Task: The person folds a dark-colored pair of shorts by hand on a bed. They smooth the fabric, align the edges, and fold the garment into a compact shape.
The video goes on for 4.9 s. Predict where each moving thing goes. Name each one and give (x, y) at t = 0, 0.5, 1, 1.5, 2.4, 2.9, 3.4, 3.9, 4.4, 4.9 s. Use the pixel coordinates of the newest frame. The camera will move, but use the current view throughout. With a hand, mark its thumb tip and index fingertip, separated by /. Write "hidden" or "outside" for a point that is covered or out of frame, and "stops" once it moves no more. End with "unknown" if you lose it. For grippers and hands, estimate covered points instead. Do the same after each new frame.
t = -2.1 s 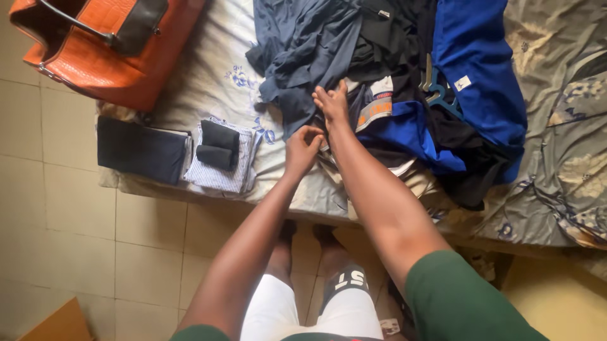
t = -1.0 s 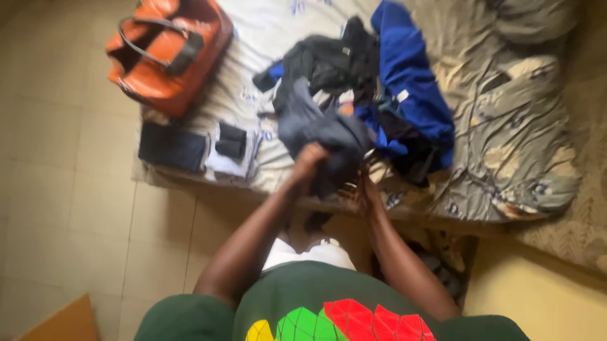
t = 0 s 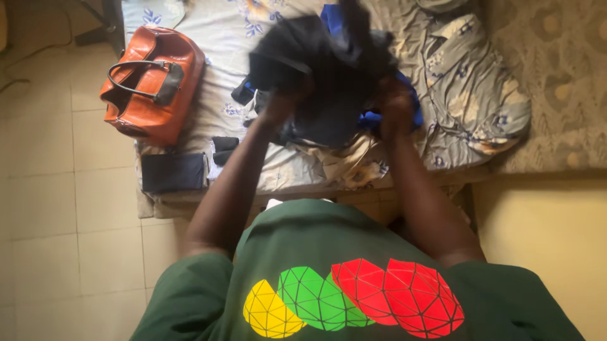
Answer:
dark gray-blue garment: (324, 81) (338, 88) (343, 86) (354, 113) (346, 93) outside (330, 75) (338, 93) (354, 67) (328, 77)
left hand: (294, 75)/(308, 68) (315, 55)/(313, 47) (315, 71)/(314, 37) (324, 93)/(332, 38) (279, 53)/(271, 51) outside (253, 33)/(248, 44) (327, 54)/(337, 41) (337, 113)/(332, 106) (319, 31)/(330, 37)
right hand: (384, 84)/(383, 85) (393, 76)/(420, 55) (420, 40)/(419, 46) (356, 76)/(349, 64) (419, 50)/(414, 35) (456, 4)/outside (435, 10)/outside (354, 82)/(341, 59) (403, 13)/(397, 2) (336, 107)/(350, 64)

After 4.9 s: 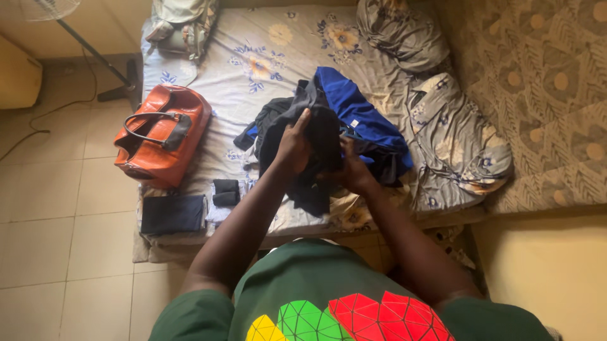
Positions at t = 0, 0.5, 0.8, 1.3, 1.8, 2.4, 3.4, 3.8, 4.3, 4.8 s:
dark gray-blue garment: (315, 147) (328, 168) (330, 153) (339, 146) (316, 156) (329, 157) (329, 135) (346, 149) (341, 144) (312, 136)
left hand: (307, 110)/(317, 115) (323, 152)/(323, 151) (311, 131)/(315, 139) (332, 161)/(327, 122) (294, 121)/(304, 121) (332, 120)/(339, 131) (299, 133)/(301, 125) (328, 153)/(330, 147) (332, 118)/(353, 128) (274, 96)/(291, 93)
right hand: (321, 176)/(335, 138) (361, 118)/(356, 116) (354, 122)/(348, 117) (357, 119)/(351, 119) (332, 132)/(346, 113) (346, 136)/(350, 131) (341, 134)/(342, 122) (378, 113)/(379, 106) (329, 136)/(328, 125) (344, 144)/(342, 140)

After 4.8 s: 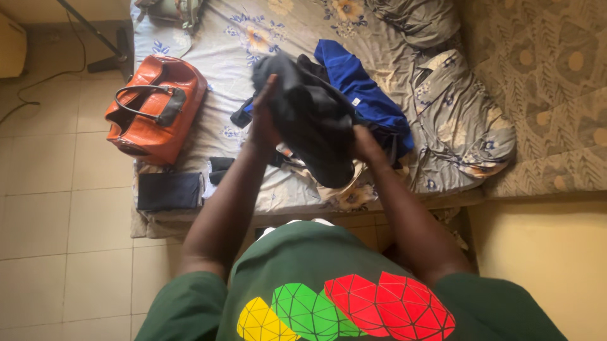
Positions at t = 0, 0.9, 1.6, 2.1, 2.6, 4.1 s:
dark gray-blue garment: (311, 118) (347, 137) (339, 145) (338, 120) (341, 119) (342, 150)
left hand: (271, 74)/(289, 71) (334, 117)/(333, 116) (335, 124)/(339, 126) (316, 98)/(331, 78) (304, 95)/(331, 86) (326, 116)/(335, 119)
right hand: (343, 127)/(342, 123) (372, 93)/(375, 107) (385, 79)/(380, 71) (334, 116)/(329, 118) (362, 110)/(359, 109) (372, 96)/(368, 89)

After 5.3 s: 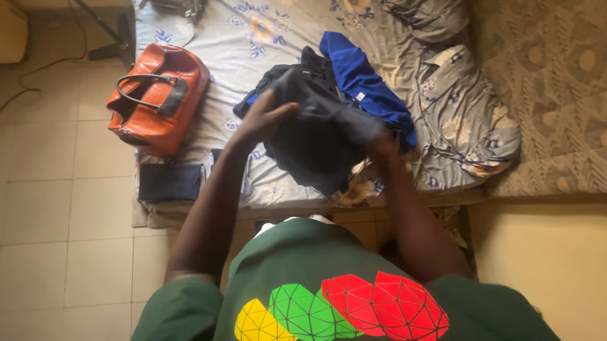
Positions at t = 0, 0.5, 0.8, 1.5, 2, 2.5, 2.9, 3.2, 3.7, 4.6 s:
dark gray-blue garment: (318, 133) (306, 134) (315, 140) (347, 144) (372, 138) (368, 140) (372, 138) (374, 135) (362, 124) (370, 144)
left hand: (294, 106)/(295, 97) (317, 115)/(321, 90) (313, 115)/(319, 96) (287, 124)/(272, 116) (280, 115)/(274, 112) (284, 128)/(276, 123) (290, 129)/(286, 113) (279, 124)/(282, 119) (252, 95)/(249, 80) (332, 144)/(326, 125)
right hand: (386, 101)/(381, 110) (336, 130)/(331, 118) (342, 130)/(335, 130) (423, 109)/(436, 94) (460, 104)/(465, 98) (489, 97)/(495, 93) (483, 91)/(488, 92) (469, 87)/(475, 83) (476, 74)/(483, 72) (418, 92)/(426, 84)

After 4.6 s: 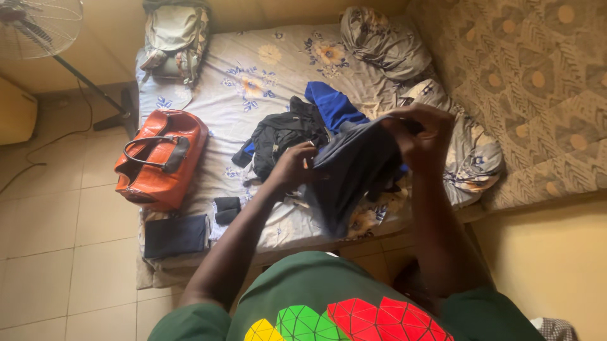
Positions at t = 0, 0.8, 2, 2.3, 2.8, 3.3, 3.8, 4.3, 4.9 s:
dark gray-blue garment: (356, 170) (353, 160) (323, 182) (327, 178) (334, 180) (328, 180) (327, 179) (330, 180) (313, 152)
left hand: (324, 176)/(316, 160) (264, 145)/(267, 135) (310, 150)/(300, 131) (316, 139)/(312, 129) (318, 142)/(320, 135) (317, 141)/(319, 137) (313, 139)/(310, 135) (316, 147)/(315, 141) (203, 108)/(200, 106)
right hand: (385, 121)/(390, 114) (433, 121)/(439, 118) (343, 154)/(346, 149) (348, 147)/(347, 133) (351, 141)/(348, 137) (351, 136)/(346, 137) (354, 134)/(351, 132) (354, 133)/(348, 132) (408, 130)/(413, 124)

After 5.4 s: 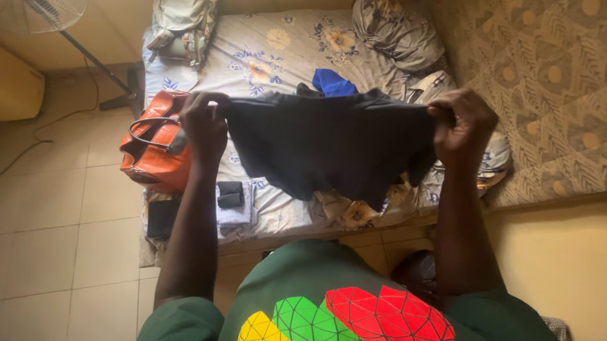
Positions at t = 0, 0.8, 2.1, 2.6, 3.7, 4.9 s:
dark gray-blue garment: (330, 144) (329, 154) (322, 152) (326, 172) (338, 147) (332, 146)
left hand: (222, 99)/(225, 101) (234, 117)/(232, 116) (232, 152)/(233, 151) (242, 119)/(243, 115) (280, 132)/(275, 127) (281, 113)/(277, 101)
right hand: (438, 103)/(435, 108) (428, 125)/(427, 118) (411, 150)/(399, 146) (417, 109)/(414, 105) (408, 101)/(413, 97) (401, 106)/(406, 96)

